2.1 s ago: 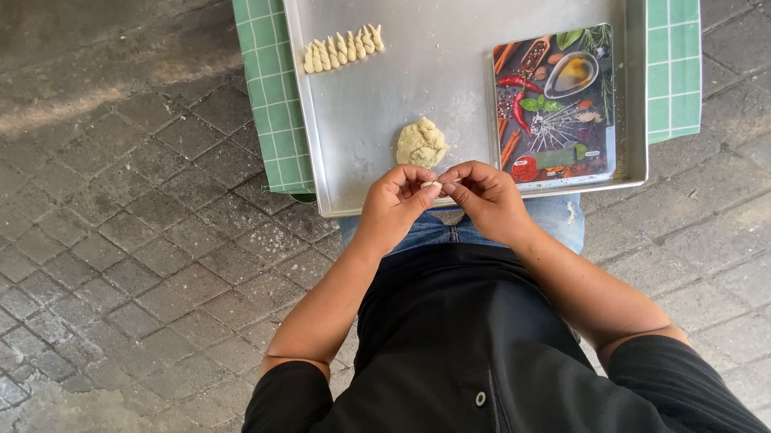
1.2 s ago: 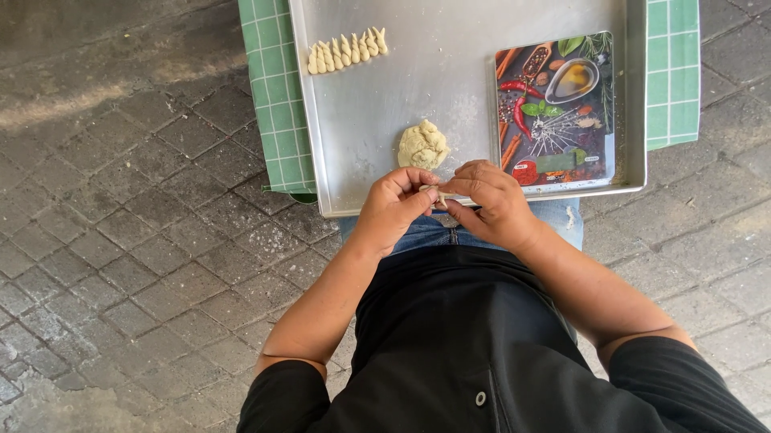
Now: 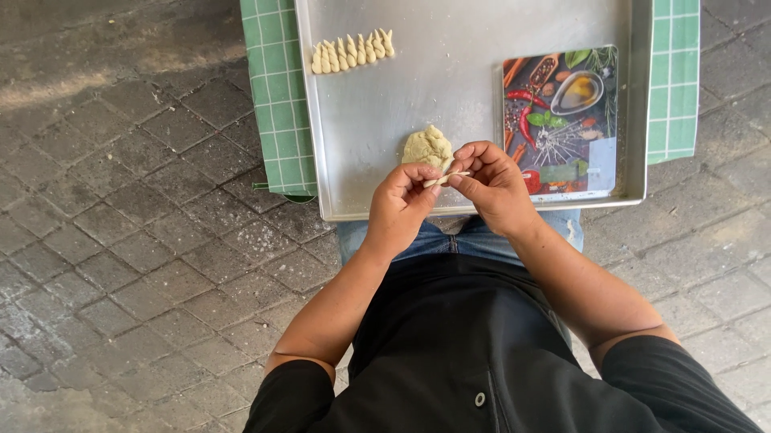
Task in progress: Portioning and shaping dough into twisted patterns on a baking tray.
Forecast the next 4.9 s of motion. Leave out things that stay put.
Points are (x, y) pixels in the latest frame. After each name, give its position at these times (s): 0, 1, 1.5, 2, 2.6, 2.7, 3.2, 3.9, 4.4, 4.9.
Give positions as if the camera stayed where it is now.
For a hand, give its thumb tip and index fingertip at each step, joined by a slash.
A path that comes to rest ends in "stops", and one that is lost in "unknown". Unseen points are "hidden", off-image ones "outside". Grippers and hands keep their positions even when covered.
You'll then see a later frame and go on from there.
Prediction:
twisted dough strip: (443, 179) (433, 106) (400, 53) (395, 42) stops
left hand: (436, 184)/(434, 172) (435, 111)/(429, 93) (401, 87)/(396, 71) (423, 100)/(397, 53) (425, 96)/(399, 53) (419, 97)/(399, 53) (415, 92)/(398, 55) (416, 99)/(402, 60) (413, 99)/(400, 62) (447, 188)/(454, 118)
right hand: (448, 177)/(458, 154) (437, 103)/(445, 86) (408, 44)/(400, 30) (400, 29)/(391, 29) (403, 31)/(398, 27) (398, 30)/(398, 26) (393, 25)/(397, 25) (395, 31)/(396, 30) (391, 11)/(393, 17) (446, 171)/(450, 153)

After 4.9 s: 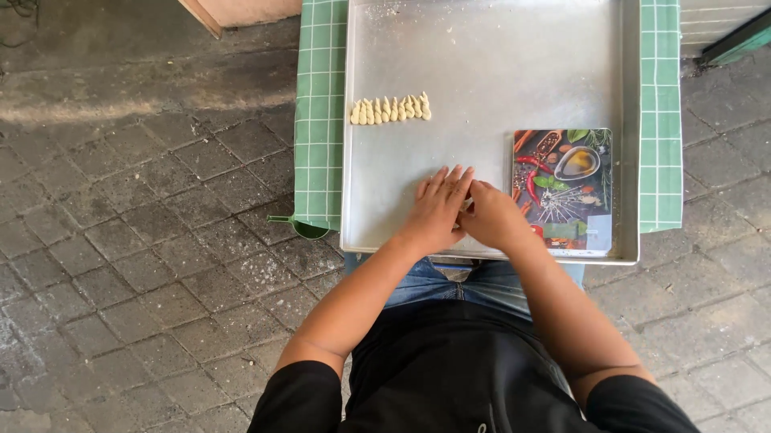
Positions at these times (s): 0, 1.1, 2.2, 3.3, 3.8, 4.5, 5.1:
left hand: (459, 232)/(471, 170) (453, 222)/(462, 184) (459, 212)/(458, 191) (445, 207)/(458, 180) (456, 209)/(456, 193) (463, 210)/(456, 190) (453, 212)/(460, 182)
right hand: (460, 216)/(464, 201) (459, 215)/(463, 195) (425, 128)/(422, 102) (456, 212)/(464, 195) (462, 207)/(463, 197) (428, 113)/(424, 99) (462, 216)/(464, 202)

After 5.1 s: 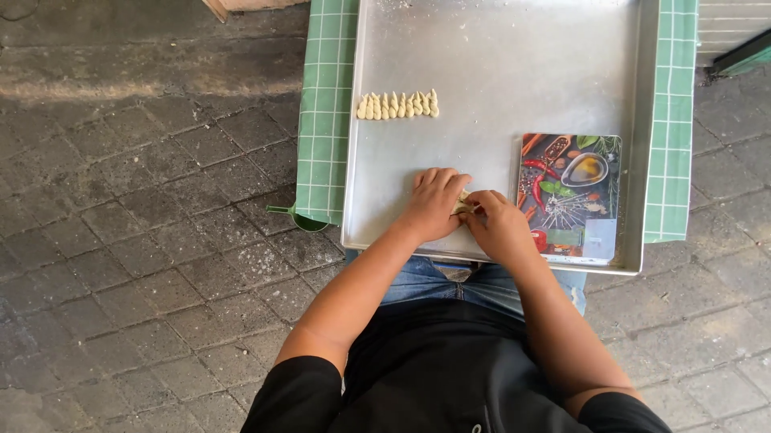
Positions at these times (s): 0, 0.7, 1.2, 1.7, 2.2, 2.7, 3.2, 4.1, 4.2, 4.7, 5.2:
left hand: (457, 214)/(467, 183) (462, 210)/(468, 203) (462, 218)/(466, 202) (463, 223)/(465, 204) (464, 223)/(464, 203) (457, 220)/(467, 197) (468, 224)/(466, 196) (467, 221)/(467, 190) (466, 221)/(467, 189) (463, 214)/(467, 189) (459, 220)/(459, 173)
right hand: (467, 218)/(469, 204) (476, 214)/(476, 211) (469, 216)/(472, 212) (469, 213)/(469, 211) (469, 214)/(470, 211) (465, 215)/(470, 204) (417, 142)/(431, 116) (373, 135)/(385, 111) (370, 137)/(379, 111) (369, 144)/(377, 116) (463, 144)/(458, 126)

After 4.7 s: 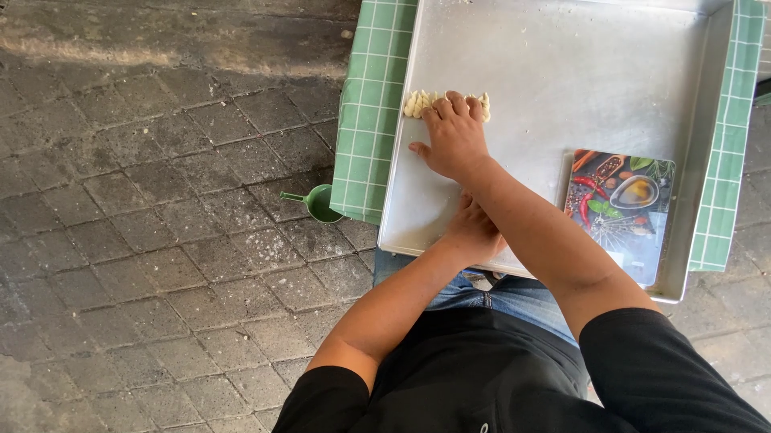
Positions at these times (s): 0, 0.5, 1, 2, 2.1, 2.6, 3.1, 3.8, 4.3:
small dough piece: hidden hidden hidden (520, 242) (520, 243) (564, 222) (551, 218) (525, 236) (530, 240)
left hand: (509, 228)/(514, 202) (501, 232)/(508, 185) (493, 209)/(511, 193) (512, 233)/(518, 230) (512, 238)/(519, 234) (495, 219)/(492, 215) (498, 231)/(497, 212) (527, 240)/(532, 230) (520, 237)/(528, 230)
right hand: (415, 145)/(426, 117) (520, 156)/(517, 137) (511, 211)/(516, 201) (522, 253)/(528, 244) (520, 252)/(526, 241) (559, 224)/(563, 211) (555, 219)/(556, 213) (523, 241)/(530, 236) (532, 245)/(537, 243)

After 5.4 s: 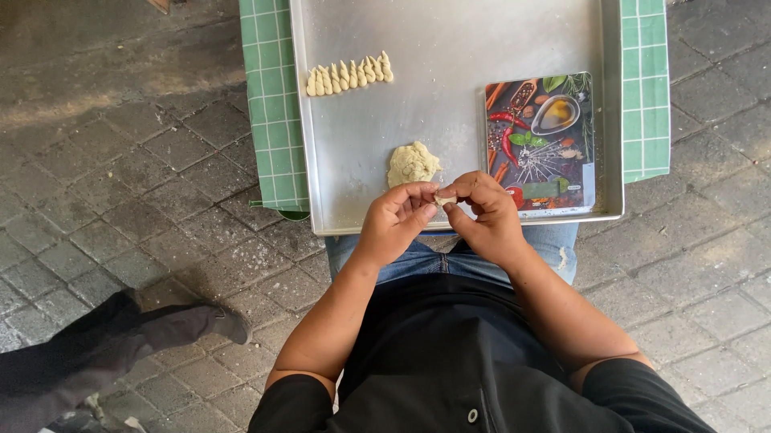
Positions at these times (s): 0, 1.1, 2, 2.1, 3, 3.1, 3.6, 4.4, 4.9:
small dough piece: (443, 200) (478, 177) (507, 164) (511, 164) (449, 209) (446, 206) (448, 209) (496, 193) (532, 153)
left hand: (437, 208)/(435, 189) (423, 194)/(422, 178) (429, 201)/(425, 173) (430, 206)/(421, 159) (462, 211)/(464, 205) (458, 210)/(460, 199) (457, 212)/(458, 203) (456, 215)/(457, 195) (458, 215)/(442, 169)
right hand: (443, 205)/(441, 194) (484, 184)/(484, 167) (516, 170)/(513, 157) (518, 170)/(517, 157) (543, 213)/(578, 190) (546, 211)/(579, 190) (539, 211)/(572, 191) (499, 197)/(507, 192) (612, 156)/(632, 146)

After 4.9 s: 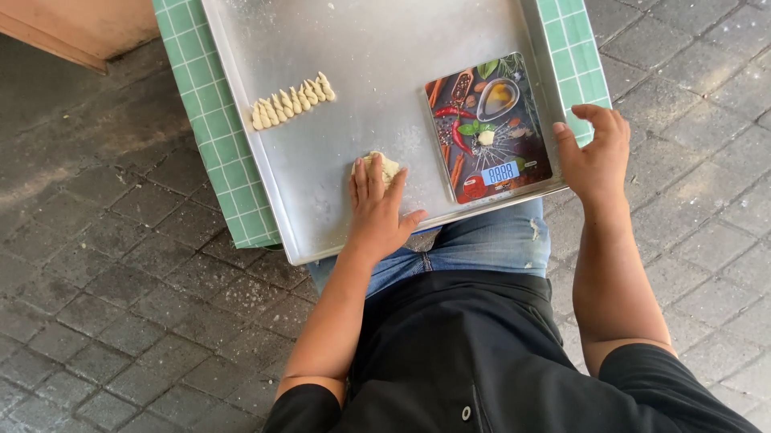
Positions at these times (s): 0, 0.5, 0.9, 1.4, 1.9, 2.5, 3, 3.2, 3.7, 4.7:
small dough piece: (485, 138) (485, 138) (485, 138) (485, 138) (485, 138) (485, 138) (487, 138) (528, 108) (572, 100) (507, 152)
left hand: (427, 213)/(401, 172) (434, 244)/(403, 175) (433, 245)/(404, 174) (432, 244)/(404, 173) (432, 245)/(403, 173) (432, 245)/(403, 173) (428, 239)/(405, 170) (428, 238)/(405, 169) (428, 238)/(405, 170) (433, 245)/(404, 173)
right hand: (558, 126)/(574, 112) (549, 136)/(568, 120) (546, 136)/(567, 119) (546, 136)/(567, 119) (545, 137)/(567, 120) (538, 132)/(561, 107) (485, 138)/(489, 134) (527, 109)/(538, 100) (570, 97)/(570, 97) (535, 120)/(533, 119)

